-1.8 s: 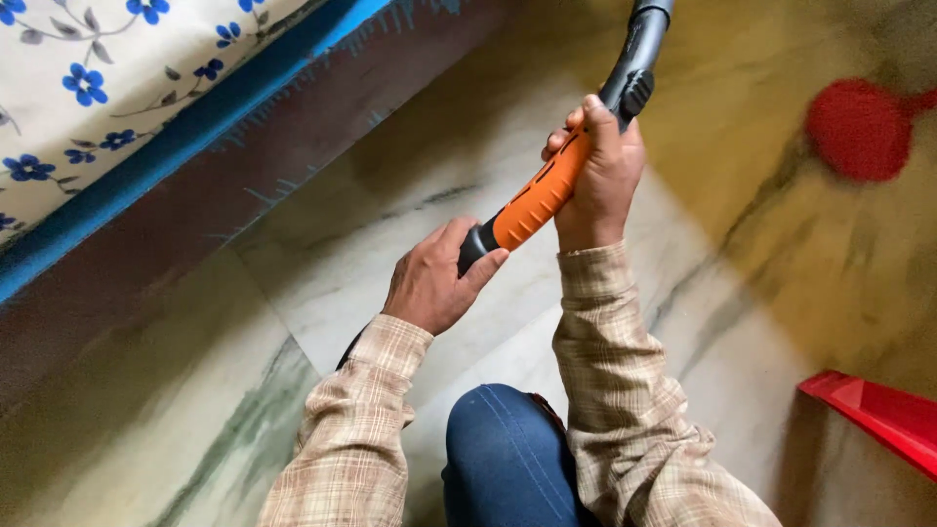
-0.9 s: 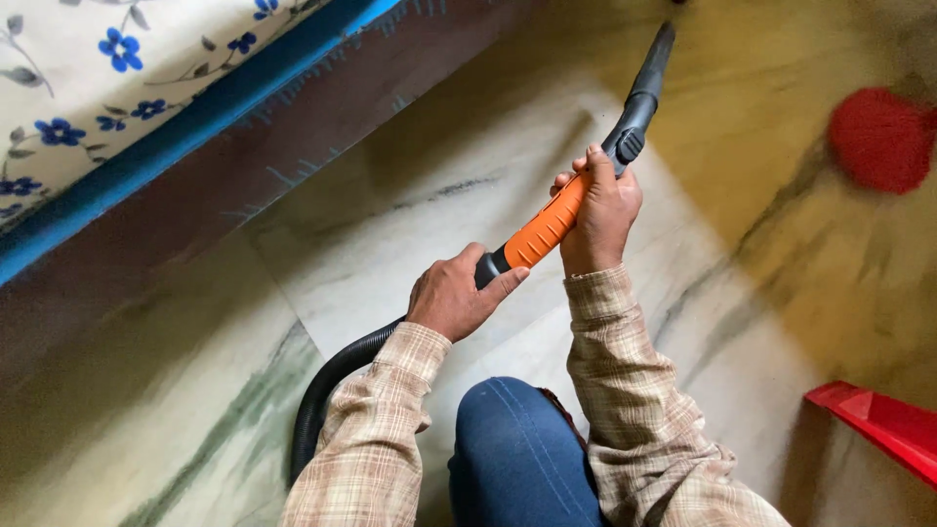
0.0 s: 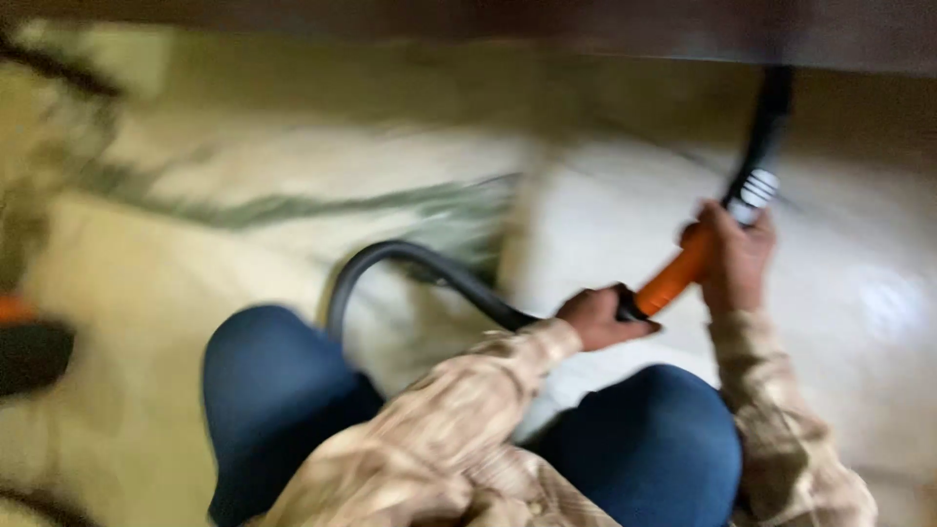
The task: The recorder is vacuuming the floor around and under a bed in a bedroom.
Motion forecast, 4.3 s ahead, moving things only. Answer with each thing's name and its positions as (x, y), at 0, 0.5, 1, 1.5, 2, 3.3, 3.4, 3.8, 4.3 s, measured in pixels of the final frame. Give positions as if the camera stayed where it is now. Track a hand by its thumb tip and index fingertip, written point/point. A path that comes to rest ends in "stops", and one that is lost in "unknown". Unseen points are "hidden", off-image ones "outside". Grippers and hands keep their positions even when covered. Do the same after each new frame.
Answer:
vacuum hose with orange handle and black crevice nozzle: (688, 266) (613, 228) (508, 241) (438, 249) (411, 232) (590, 216) (588, 217) (589, 275) outside
left hand: (653, 334)/(625, 309) (600, 297)/(571, 290) (535, 291)/(519, 303) (483, 281)/(475, 284) (464, 267)/(460, 269) (519, 221)/(524, 186) (523, 225)/(528, 189) (499, 275)/(505, 231) outside/(612, 422)
right hand: (709, 204)/(723, 203) (610, 171)/(620, 173) (476, 208)/(488, 195) (396, 232)/(406, 215) (377, 235)/(379, 199) (639, 205)/(622, 205) (642, 202)/(625, 203) (642, 262)/(628, 267) outside

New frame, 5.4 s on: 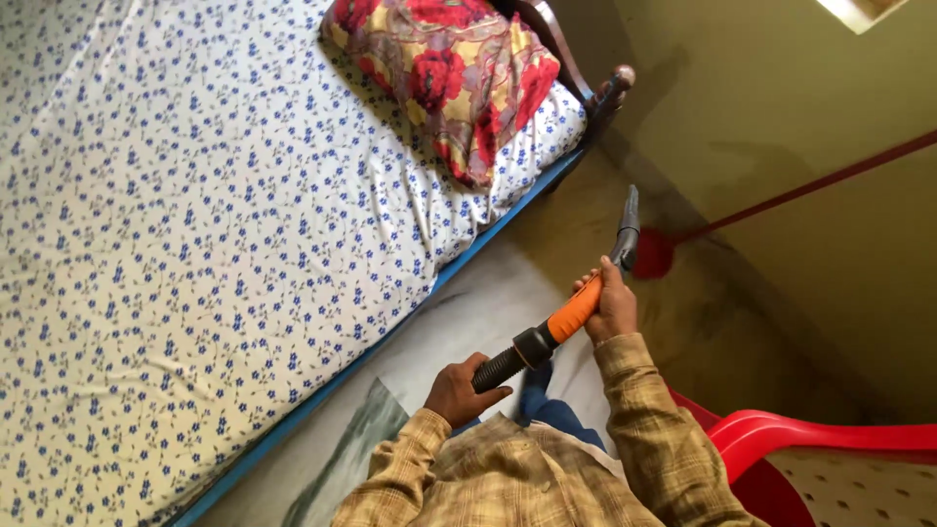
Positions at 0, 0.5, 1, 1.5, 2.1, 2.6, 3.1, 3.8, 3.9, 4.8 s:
vacuum hose with orange handle and black crevice nozzle: (578, 306) (672, 220) (691, 138) (665, 61) (635, 35) (622, 22) (582, 4) outside outside outside
left hand: (503, 392)/(487, 375) (635, 277)/(606, 276) (680, 153)/(654, 162) (671, 70)/(645, 84) (647, 31)/(624, 46) (637, 27)/(617, 41) (608, 10)/(581, 23) (572, 9)/(549, 20) outside/(549, 4) outside
right hand: (608, 257)/(598, 268) (675, 180)/(668, 192) (679, 125)/(678, 137) (647, 62)/(648, 74) (618, 44)/(620, 51) (606, 29)/(605, 38) (564, 18)/(567, 24) outside outside outside

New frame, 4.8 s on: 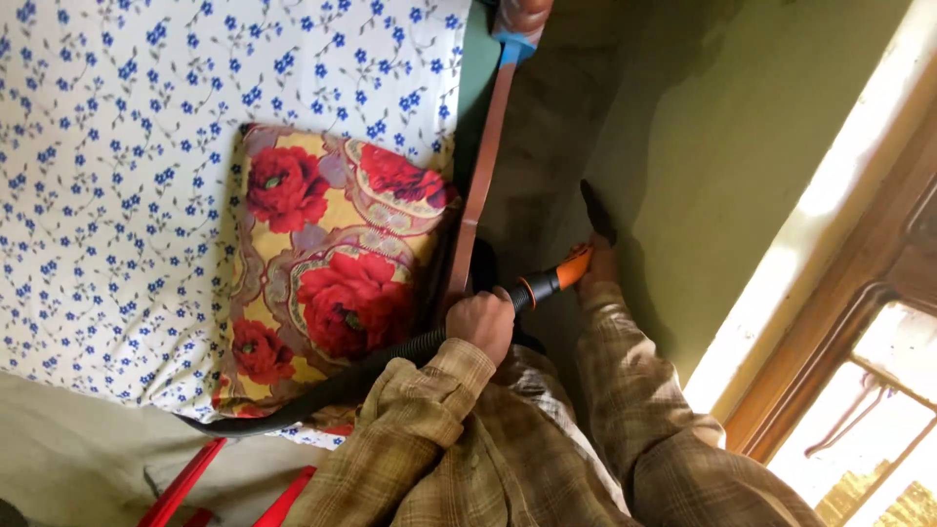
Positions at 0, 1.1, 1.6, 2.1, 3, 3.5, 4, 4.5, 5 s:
vacuum hose with orange handle and black crevice nozzle: (572, 269) (568, 220) (603, 152) (604, 132) (623, 47) outside outside outside outside
left hand: (507, 314)/(495, 304) (518, 296)/(500, 283) (538, 191)/(525, 173) (531, 158)/(514, 143) (546, 69)/(542, 72) outside outside outside outside
right hand: (592, 229)/(592, 242) (582, 188)/(580, 193) (628, 131)/(619, 139) (633, 110)/(629, 117) (629, 38)/(629, 50) (663, 10)/(656, 24) outside outside outside

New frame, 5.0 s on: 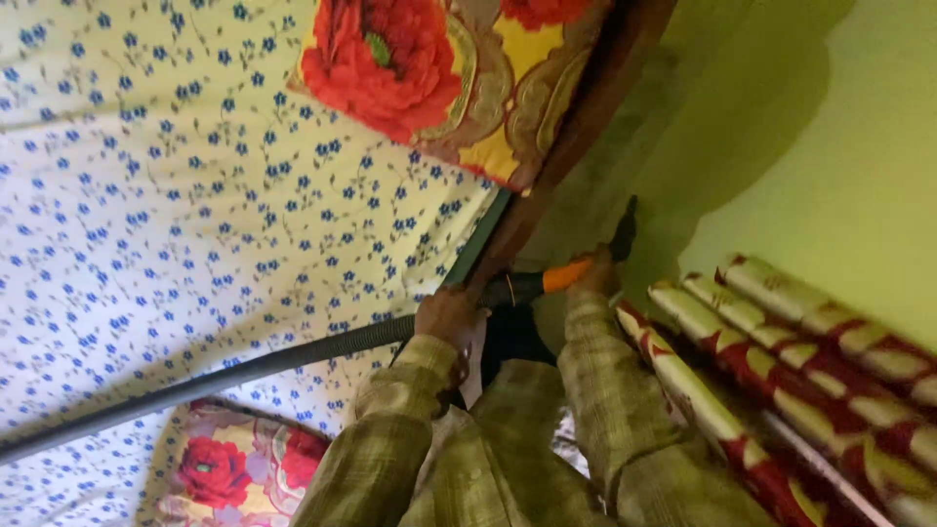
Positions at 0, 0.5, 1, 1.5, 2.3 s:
vacuum hose with orange handle and black crevice nozzle: (567, 274) (579, 260) (581, 256) stops
left hand: (483, 316)/(474, 288) (503, 304)/(487, 290) (502, 308)/(492, 293) (505, 308)/(494, 292) (505, 309)/(488, 298)
right hand: (589, 242)/(582, 252) (607, 234)/(598, 239) (621, 217)/(605, 225) (613, 212)/(601, 221) (622, 215)/(614, 220)

